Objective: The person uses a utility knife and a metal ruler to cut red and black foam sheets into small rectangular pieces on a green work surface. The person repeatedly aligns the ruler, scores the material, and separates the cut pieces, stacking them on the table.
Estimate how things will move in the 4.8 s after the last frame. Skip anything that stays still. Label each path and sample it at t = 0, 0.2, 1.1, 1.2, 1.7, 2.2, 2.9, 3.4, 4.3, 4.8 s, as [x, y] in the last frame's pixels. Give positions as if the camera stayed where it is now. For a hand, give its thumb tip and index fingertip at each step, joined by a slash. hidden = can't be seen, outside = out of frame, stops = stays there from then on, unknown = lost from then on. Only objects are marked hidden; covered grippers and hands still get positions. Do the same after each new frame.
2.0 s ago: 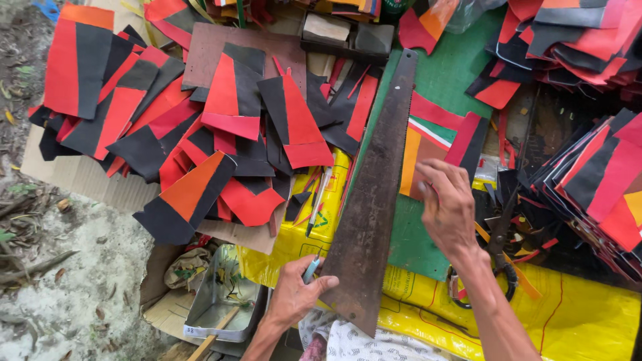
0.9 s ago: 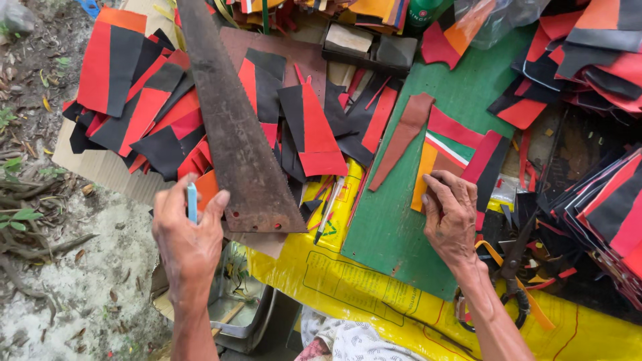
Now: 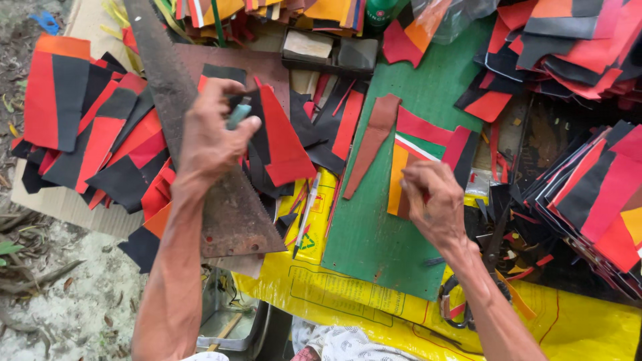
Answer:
light blue utility knife: [239, 114] [198, 97] [257, 94] [264, 93] [348, 109] [338, 108] [337, 107] [342, 108] [341, 109] [342, 113]
red and black patchwork piece: [279, 135] [262, 112] [301, 132] [307, 134] [366, 161] [365, 160] [363, 156] [363, 159] [364, 158] [369, 159]
tapered brown strip: [372, 142] [372, 142] [386, 152] [396, 159] [413, 264] [420, 260] [422, 239] [411, 250] [411, 256] [414, 250]
left hand: [257, 117]/[238, 91] [244, 101]/[228, 97] [292, 107]/[284, 107] [296, 108]/[288, 108] [355, 132]/[346, 125] [354, 129]/[346, 119] [353, 126]/[345, 119] [350, 129]/[346, 120] [351, 128]/[345, 123] [356, 129]/[348, 124]
right hand: [404, 181]/[407, 168] [399, 148]/[408, 130] [387, 170]/[389, 114] [397, 183]/[396, 119] [410, 257]/[418, 216] [417, 255]/[426, 218] [429, 230]/[435, 194] [417, 238]/[423, 204] [422, 244]/[422, 210] [467, 244]/[472, 223]

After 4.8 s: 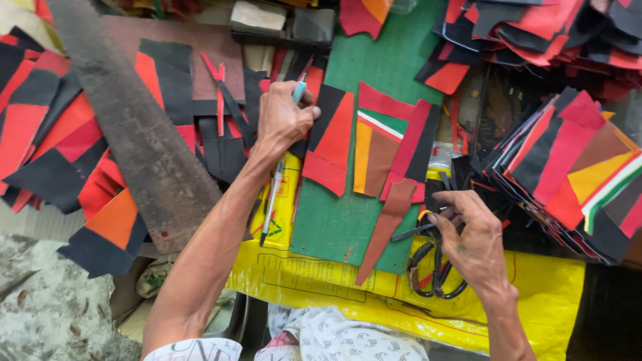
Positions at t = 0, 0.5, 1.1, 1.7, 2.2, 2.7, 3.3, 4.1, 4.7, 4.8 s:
rusty handsaw blade: [135, 135] [135, 135] [135, 135] [135, 135] [135, 135] [135, 135] [135, 135] [133, 130] [89, 157] [104, 162]
light blue utility knife: [299, 91] [295, 92] [292, 89] [291, 87] [293, 87] [300, 90] [307, 100] [95, 151] [23, 203] [37, 228]
red and black patchwork piece: [330, 138] [328, 139] [327, 137] [325, 134] [324, 133] [323, 134] [345, 155] [339, 131] [326, 122] [326, 122]
left hand: [316, 107]/[307, 103] [314, 108]/[306, 104] [311, 106]/[304, 101] [310, 104]/[301, 101] [310, 105]/[302, 103] [314, 111]/[302, 103] [325, 123]/[320, 113] [147, 167]/[91, 152] [54, 169]/[36, 159] [79, 190]/[54, 183]
right hand: [433, 217]/[437, 196] [425, 200]/[427, 184] [376, 179]/[371, 158] [340, 186]/[349, 138] [335, 190]/[347, 103] [338, 186]/[347, 104] [356, 128]/[367, 89] [350, 152]/[358, 125] [364, 158]/[368, 131] [378, 147]/[380, 126]

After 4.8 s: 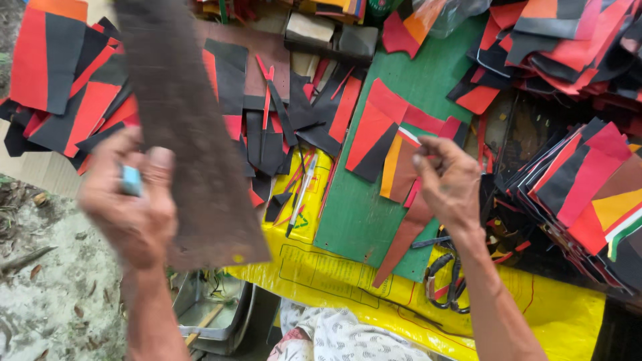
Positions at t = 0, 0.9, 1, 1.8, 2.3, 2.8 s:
rusty handsaw blade: [189, 135] [341, 202] [334, 202] [367, 207] [365, 199] [366, 196]
light blue utility knife: [130, 179] [275, 280] [270, 280] [308, 276] stops
left hand: [169, 154]/[149, 145] [299, 268]/[298, 261] [295, 268]/[294, 264] [330, 266]/[326, 267] [332, 261]/[328, 270] [327, 264]/[321, 273]
right hand: [416, 158]/[418, 140] [441, 133]/[438, 120] [423, 147]/[420, 130] [376, 145]/[384, 112] [376, 144]/[379, 113] [362, 178]/[376, 113]

